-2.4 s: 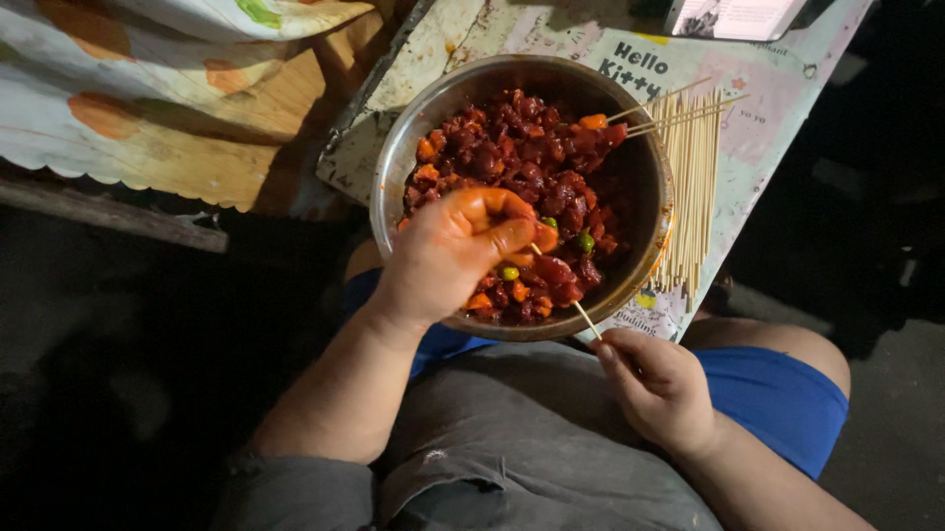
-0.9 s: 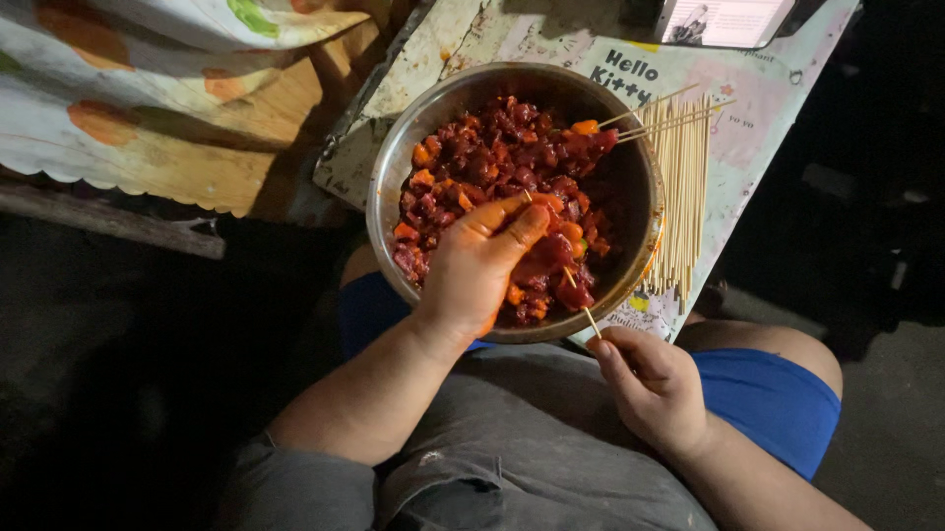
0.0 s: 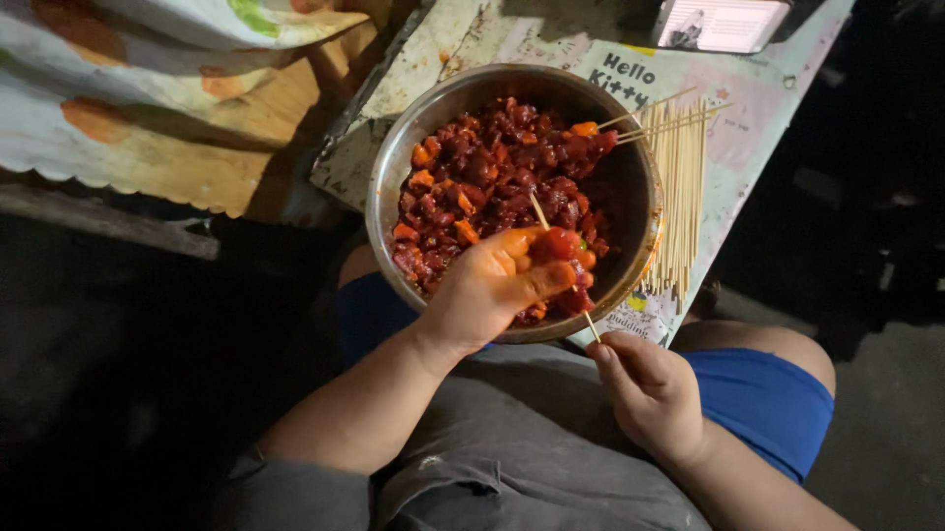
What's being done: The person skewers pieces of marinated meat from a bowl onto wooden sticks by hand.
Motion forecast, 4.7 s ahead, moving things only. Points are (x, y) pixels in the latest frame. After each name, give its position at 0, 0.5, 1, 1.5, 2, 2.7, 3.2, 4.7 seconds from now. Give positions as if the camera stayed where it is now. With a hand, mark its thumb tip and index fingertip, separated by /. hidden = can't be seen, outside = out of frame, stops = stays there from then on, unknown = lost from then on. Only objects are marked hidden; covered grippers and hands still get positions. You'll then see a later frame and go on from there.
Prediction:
wooden skewer: (569, 271) (574, 265) (598, 251) (596, 252) (593, 254) (593, 252) (593, 255) (565, 276)
red marinated meat piece: (558, 246) (563, 239) (590, 222) (587, 224) (584, 226) (584, 224) (584, 230) (549, 251)
left hand: (559, 268)/(573, 249) (561, 278)/(577, 229) (483, 199)/(479, 183) (514, 217)/(502, 221) (502, 192)/(509, 177) (497, 199)/(498, 169) (499, 274)/(498, 254) (503, 194)/(529, 188)
right hand: (601, 355)/(596, 348) (608, 347)/(597, 340) (625, 337)/(612, 331) (624, 338)/(611, 334) (623, 340)/(611, 335) (625, 339)/(614, 333) (624, 342)/(611, 337) (607, 350)/(595, 350)

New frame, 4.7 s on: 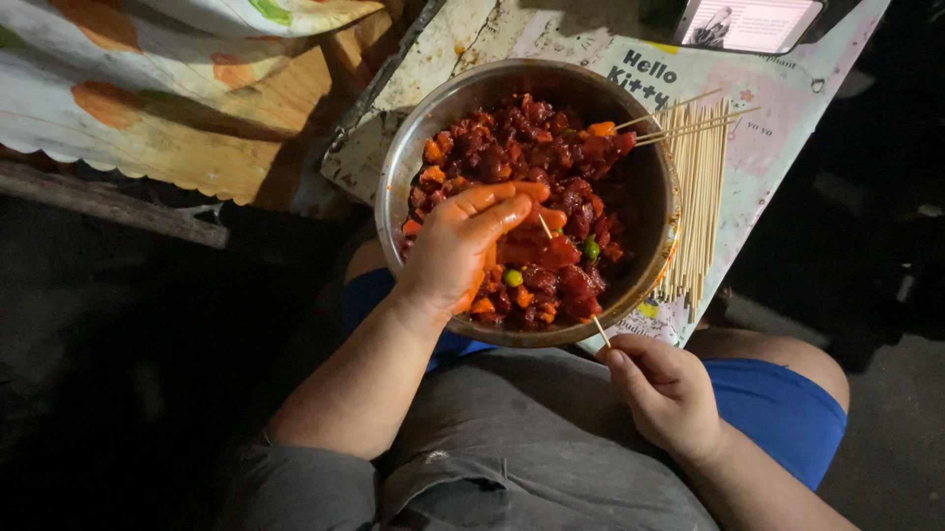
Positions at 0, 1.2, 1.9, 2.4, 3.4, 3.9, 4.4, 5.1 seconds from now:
wooden skewer: (574, 280) (569, 293) (570, 293) (577, 290) (579, 277) (577, 276) (620, 243) (634, 169)
red marinated meat piece: (560, 254) (554, 272) (555, 276) (569, 273) (576, 271) (575, 275) (619, 234) hidden
red marinated meat piece: (529, 211) (522, 220) (527, 240) (548, 235) (553, 226) (553, 224) (605, 184) hidden
left hand: (516, 196)/(542, 191) (520, 210)/(527, 213) (537, 239)/(543, 238) (575, 273)/(582, 269) (595, 289)/(602, 283) (604, 311)/(607, 268) (531, 267)/(515, 210) (531, 277)/(515, 217)
right hand: (616, 357)/(604, 357) (612, 364)/(605, 359) (614, 368)/(609, 362) (617, 366)/(608, 362) (620, 361)/(609, 359) (620, 361)/(608, 363) (654, 332)/(646, 317) (717, 160)/(723, 136)

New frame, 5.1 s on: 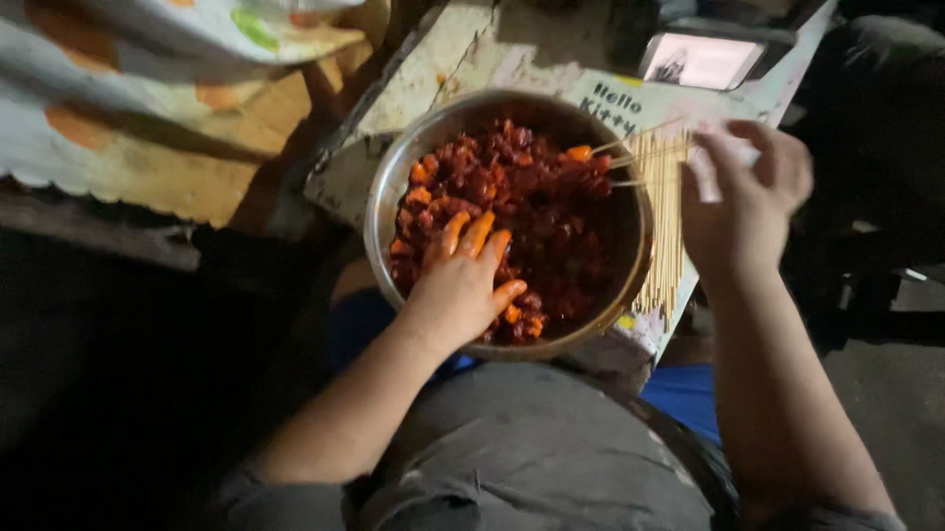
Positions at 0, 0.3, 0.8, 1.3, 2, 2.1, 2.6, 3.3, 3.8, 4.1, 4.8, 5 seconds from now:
wooden skewer: hidden hidden hidden hidden (925, 172) (936, 196) (667, 263) (653, 265) (637, 273) (643, 264) (626, 273) (613, 277)
left hand: (519, 287)/(501, 229) (522, 283)/(502, 225) (520, 287)/(502, 228) (521, 285)/(500, 226) (528, 307)/(507, 235) (519, 322)/(510, 238) (503, 282)/(514, 238) (520, 299)/(561, 266) (456, 255)/(476, 173) (510, 237)/(505, 182) (465, 258)/(456, 250) (482, 250)/(469, 247)
right hand: (685, 174)/(690, 152) (741, 234)/(755, 221) (674, 218)/(688, 232) (649, 217)/(657, 229) (876, 257)/(839, 258) (897, 303)/(846, 304) (682, 336)/(651, 331) (666, 349)/(645, 340) (651, 341)/(628, 334) (660, 336)/(629, 325) (652, 351)/(631, 348) (640, 349)/(621, 350)

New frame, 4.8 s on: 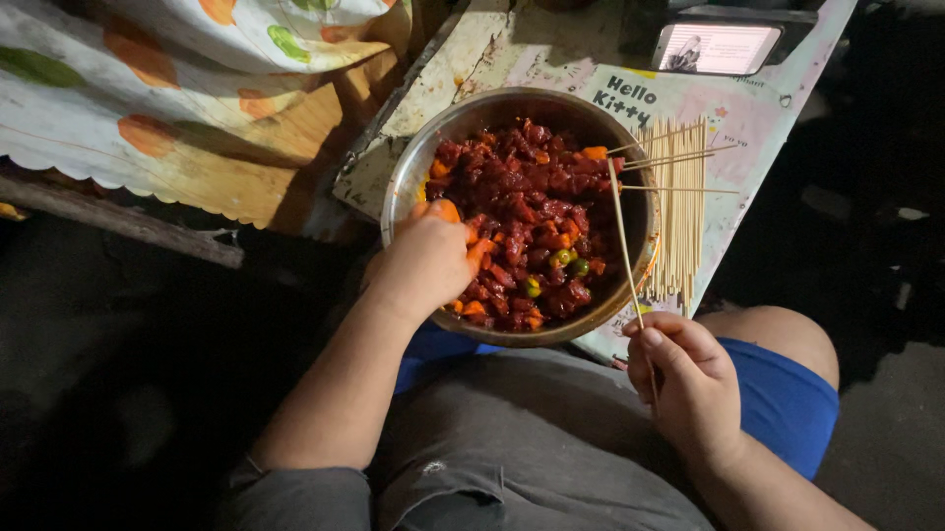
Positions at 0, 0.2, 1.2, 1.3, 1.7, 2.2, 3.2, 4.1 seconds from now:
wooden skewer: (628, 258) (616, 263) (602, 262) (595, 265) (596, 266) (583, 275) (562, 286) (569, 282)
red marinated meat piece: hidden hidden (517, 211) (512, 214) (500, 224) (509, 203) (513, 209) (530, 221)
left hand: (473, 247)/(466, 241) (489, 239)/(478, 237) (522, 217)/(538, 198) (523, 219)/(537, 204) (522, 227)/(513, 207) (502, 202)/(523, 213) (499, 195)/(521, 200) (511, 214)/(536, 216)
right hand: (654, 333)/(634, 331) (643, 333)/(626, 334) (627, 330)/(610, 321) (623, 330)/(607, 319) (623, 325)/(605, 319) (610, 336)/(603, 326) (602, 351)/(595, 343) (605, 344)/(597, 335)

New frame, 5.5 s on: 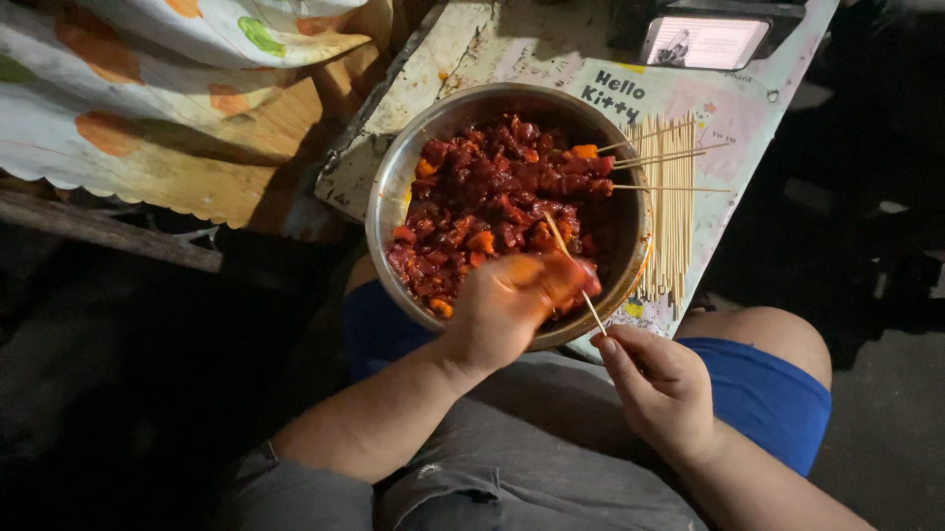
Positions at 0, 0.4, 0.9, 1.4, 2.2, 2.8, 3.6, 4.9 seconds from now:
wooden skewer: (579, 285) (576, 280) (587, 265) (587, 266) (586, 268) (563, 288) (567, 282) (558, 292)
red marinated meat piece: (576, 276) (575, 278) (583, 266) (583, 267) (582, 270) (558, 288) (563, 285) (557, 294)
orange fatty meat piece: hidden hidden hidden hidden (470, 239) (490, 209) (488, 214) (518, 226)
left hand: (575, 278)/(588, 277) (556, 258)/(573, 244) (497, 229)/(491, 215) (483, 249)/(475, 234) (477, 247)/(467, 223) (469, 195)/(493, 198) (492, 206)/(497, 191) (502, 216)/(539, 219)

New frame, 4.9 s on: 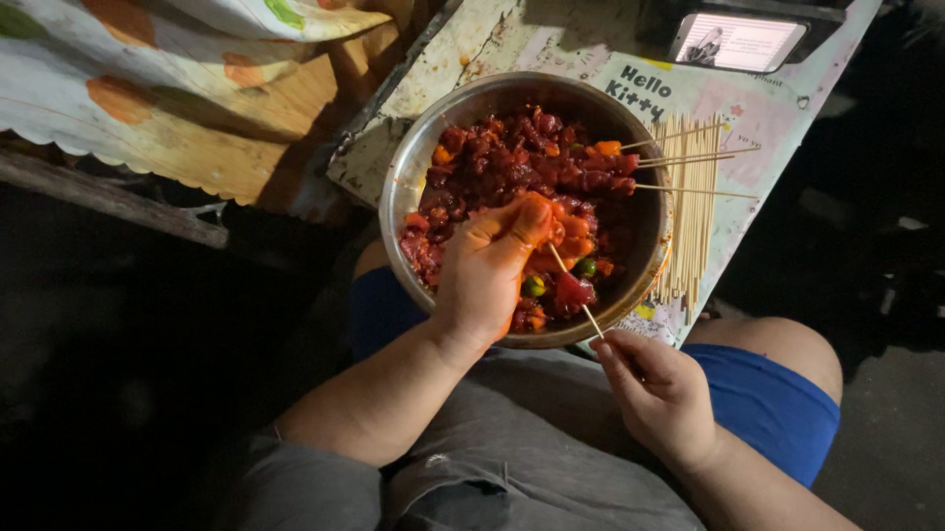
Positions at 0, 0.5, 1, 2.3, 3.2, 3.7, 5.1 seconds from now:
red marinated meat piece: (573, 292) (574, 296) (572, 290) (569, 278) (562, 263) (560, 276) (580, 276)
left hand: (529, 210)/(565, 215) (536, 213)/(572, 227) (542, 208)/(569, 213) (531, 198)/(561, 200) (517, 192)/(546, 196) (520, 197)/(548, 195) (534, 213)/(571, 219)
right hand: (603, 356)/(598, 343) (605, 356)/(589, 351) (613, 337)/(598, 344) (610, 334)/(592, 341) (611, 346)/(611, 333) (606, 335)/(593, 330) (625, 333)/(606, 343)

